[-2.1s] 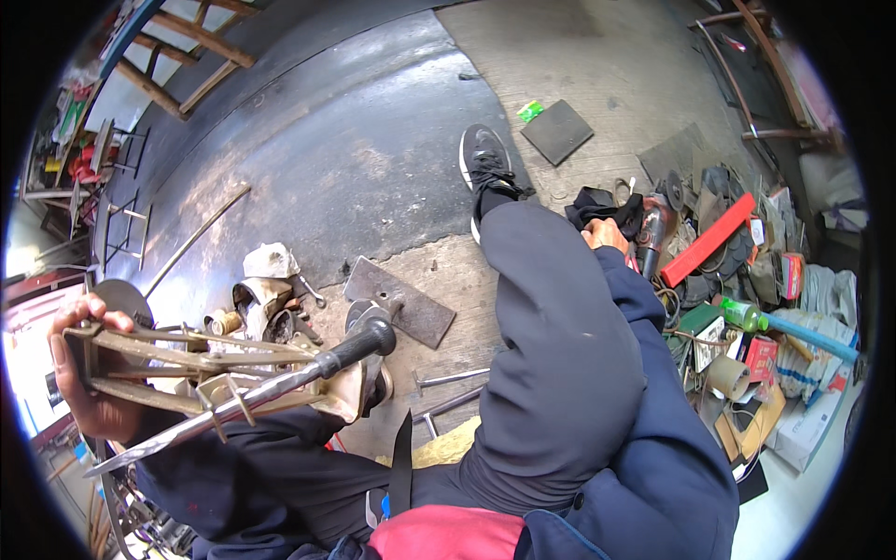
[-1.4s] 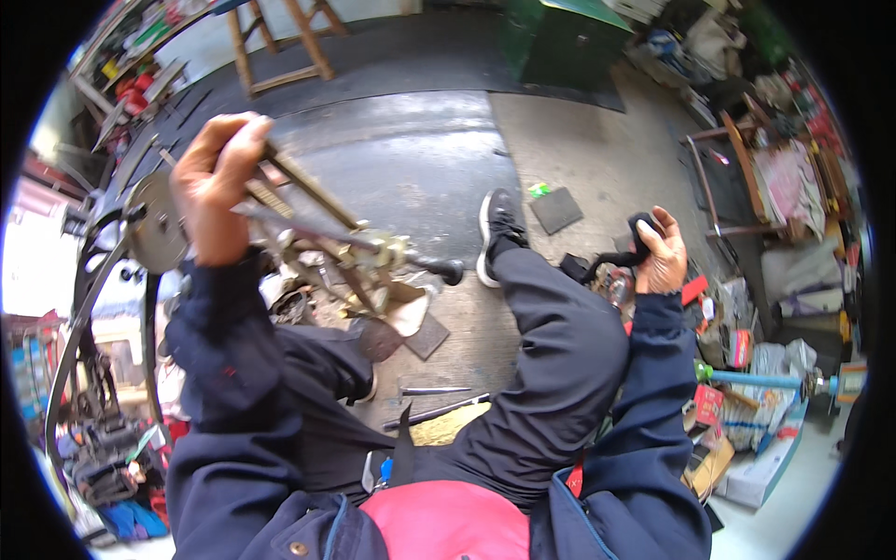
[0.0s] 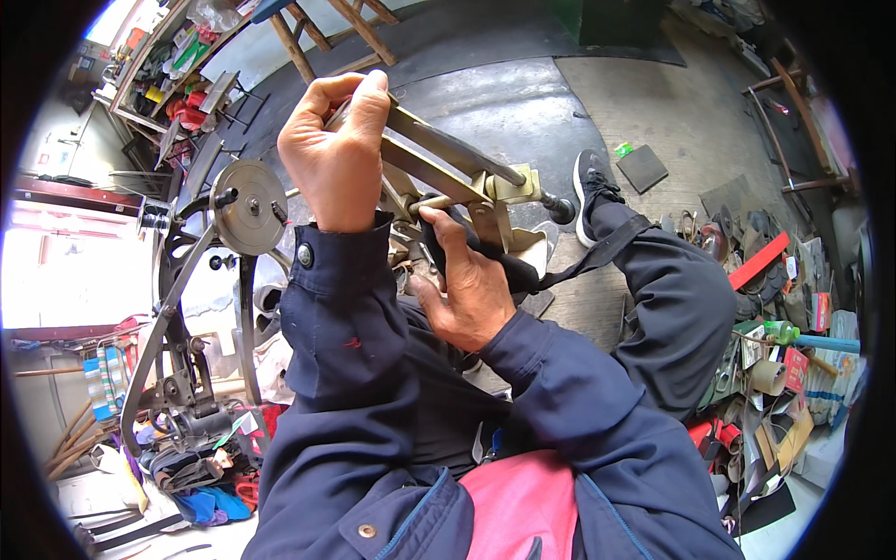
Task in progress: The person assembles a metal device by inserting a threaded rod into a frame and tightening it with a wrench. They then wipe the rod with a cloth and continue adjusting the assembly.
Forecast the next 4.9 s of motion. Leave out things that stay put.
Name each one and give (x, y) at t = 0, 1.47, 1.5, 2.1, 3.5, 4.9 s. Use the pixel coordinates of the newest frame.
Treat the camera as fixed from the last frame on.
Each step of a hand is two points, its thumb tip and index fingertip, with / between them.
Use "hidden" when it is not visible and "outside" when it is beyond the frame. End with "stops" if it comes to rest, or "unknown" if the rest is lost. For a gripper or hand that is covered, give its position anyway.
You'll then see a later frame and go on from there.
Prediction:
brass-coloured scissor jack frame with threaded rod: (441, 179) (448, 180) (451, 180) (561, 199) (577, 226) (455, 246)
black cloth strip: (504, 266) (561, 262) (564, 260) (626, 302) hidden (669, 253)
pointed steel rod with black handle: (552, 204) (526, 164) (530, 169) (599, 301) (597, 270) (615, 307)
left hand: (378, 78)/(372, 84) (422, 69)/(397, 78) (432, 71)/(402, 80) (608, 188)/(552, 136) (699, 189)/(671, 133) (612, 194)/(584, 146)
right hand: (424, 278)/(433, 210) (605, 279)/(600, 270) (607, 278)/(602, 269) (666, 272)/(662, 253) (731, 266)/(724, 236) (670, 171)/(662, 151)

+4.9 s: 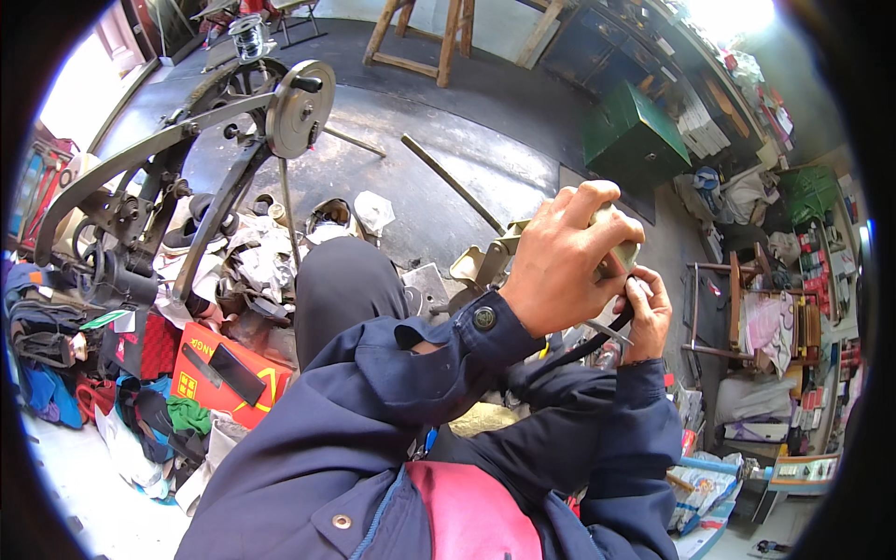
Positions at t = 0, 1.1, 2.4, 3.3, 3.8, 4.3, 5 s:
brass-coloured scissor jack frame with threaded rod: (511, 249) (592, 246) (556, 249) (558, 251) (563, 258) (566, 255) (562, 249)
black cloth strip: (605, 333) (613, 263) (457, 186) (481, 231) (484, 238) (475, 237) (466, 251)
pointed steel rod with black handle: (602, 330) hidden (554, 322) (571, 314) (526, 277) (478, 239) (478, 239)
left hand: (624, 269)/(634, 237) (583, 276)/(606, 234) (432, 164)/(430, 185) (469, 235)/(463, 239) (474, 239)/(482, 234) (472, 245)/(463, 249) (455, 286)/(449, 291)
right hand: (631, 281)/(631, 268) (598, 293)/(584, 195) (560, 281)/(556, 220) (572, 274)/(565, 206) (566, 288)/(562, 217) (562, 271)/(563, 212) (561, 252)/(565, 217)

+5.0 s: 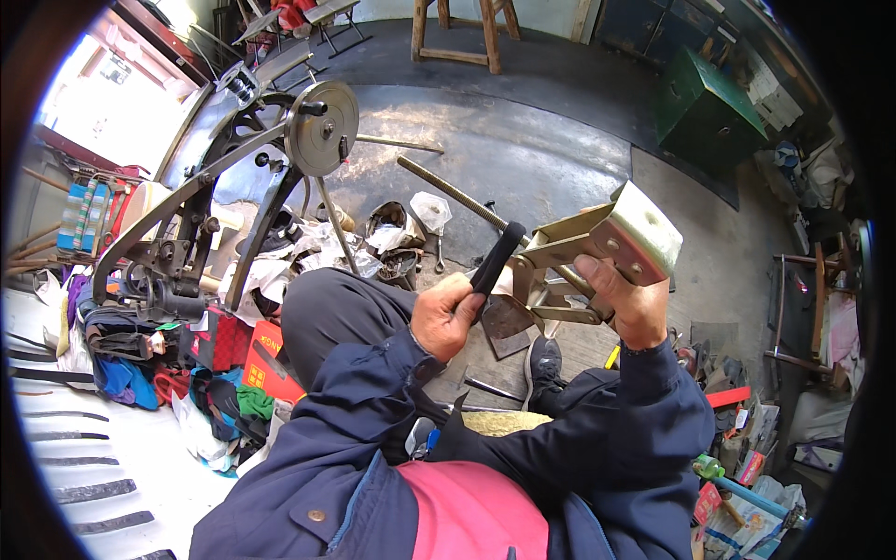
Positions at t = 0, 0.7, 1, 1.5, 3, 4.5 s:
brass-coloured scissor jack frame with threaded rod: (581, 259) (572, 268) (586, 266) (588, 269) (593, 269) (597, 268)
black cloth strip: (497, 258) (477, 213) (477, 228) (485, 236) (507, 248) (489, 231)
left hand: (484, 296)/(480, 300) (458, 226)/(459, 255) (474, 277)/(470, 285) (489, 298)/(487, 293) (493, 277)/(477, 254) (493, 238)/(509, 232)
right hand: (578, 264)/(587, 219) (567, 277)/(573, 235) (586, 272)/(596, 230) (587, 280)/(597, 233) (592, 277)/(600, 236) (586, 283)/(590, 244)

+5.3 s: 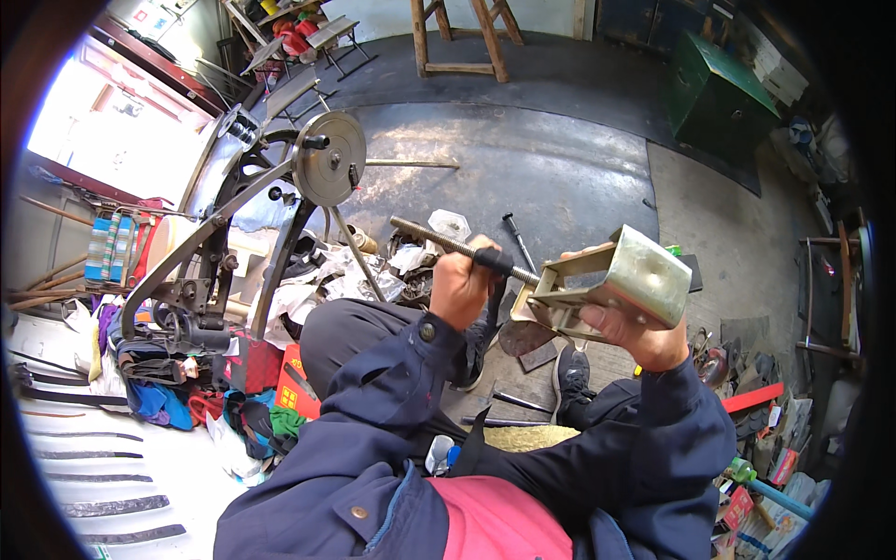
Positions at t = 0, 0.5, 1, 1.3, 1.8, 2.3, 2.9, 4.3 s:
brass-coloured scissor jack frame with threaded rod: (595, 290) (605, 274) (597, 283) (599, 277) (599, 283) (616, 284) (595, 299) (607, 297)
black cloth strip: (493, 263) (505, 250) (482, 239) (493, 240) (485, 253) (526, 213) (467, 246) (463, 253)
left hand: (496, 249)/(504, 261) (500, 267)/(509, 272) (461, 220)/(478, 231) (493, 248)/(502, 263) (487, 268)/(491, 272) (530, 203)/(537, 194) (439, 208)/(460, 248) (462, 250)/(469, 257)
right hand: (584, 315)/(589, 276) (601, 287)/(613, 247) (583, 297)/(592, 258) (590, 282)/(599, 244) (586, 296)/(595, 259) (609, 307)/(617, 254) (578, 311)/(586, 268) (592, 321)/(602, 276)

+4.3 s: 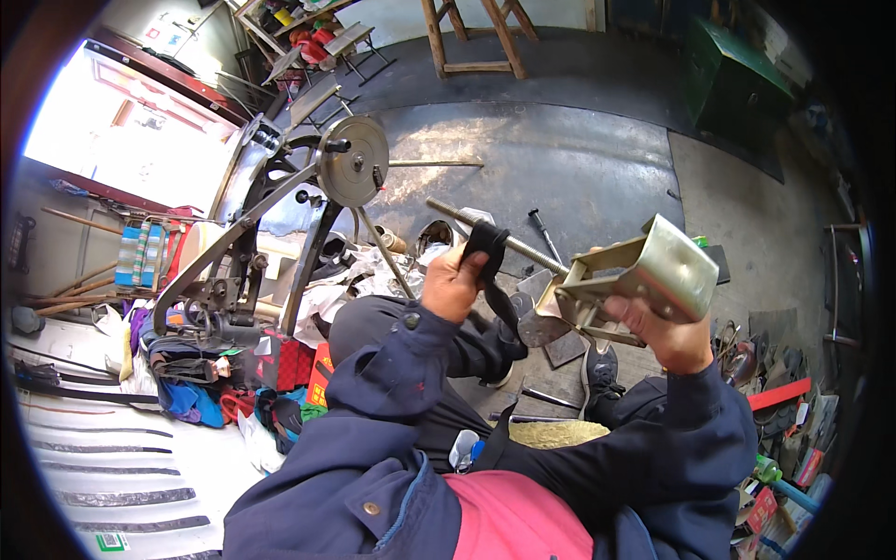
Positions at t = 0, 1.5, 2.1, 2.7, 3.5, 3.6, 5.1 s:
brass-coloured scissor jack frame with threaded rod: (623, 284) (634, 287) (629, 278) (646, 288) (644, 289) (642, 290) (661, 290)
black cloth strip: (486, 248) (504, 232) (461, 247) (502, 194) (502, 250) (500, 248) (529, 197)
left hand: (485, 245)/(492, 251) (507, 224)/(510, 225) (454, 258)/(468, 283) (523, 189)/(521, 185) (517, 269)/(515, 288) (514, 260)/(513, 274) (533, 187)/(536, 185)
right hand: (608, 309)/(619, 264) (619, 319)/(625, 271) (616, 299)/(630, 255) (644, 325)/(650, 256) (629, 313)/(637, 265) (629, 317)/(636, 265) (654, 322)/(664, 253)

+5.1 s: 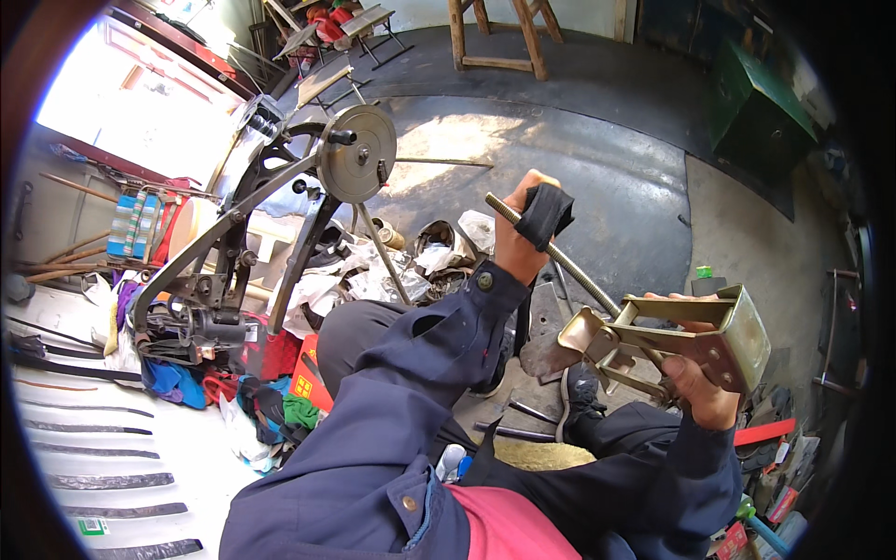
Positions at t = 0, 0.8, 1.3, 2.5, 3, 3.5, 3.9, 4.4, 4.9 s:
black cloth strip: (545, 216) (480, 267) (538, 224) (481, 245) (477, 226) (475, 237) (506, 255) (517, 262) (528, 232)
left hand: (550, 205)/(553, 204) (455, 270)/(483, 263) (550, 224)/(551, 224) (481, 262)/(487, 267) (479, 238)/(481, 239) (475, 241)/(485, 251) (497, 265)/(503, 266) (514, 254)/(527, 256) (515, 234)/(522, 246)
right hand: (660, 372)/(682, 302) (648, 386)/(669, 314) (668, 387)/(692, 301) (654, 380)/(686, 329) (661, 381)/(691, 302) (663, 387)/(694, 304) (664, 382)/(694, 310) (665, 383)/(690, 311) (674, 358)/(694, 296)

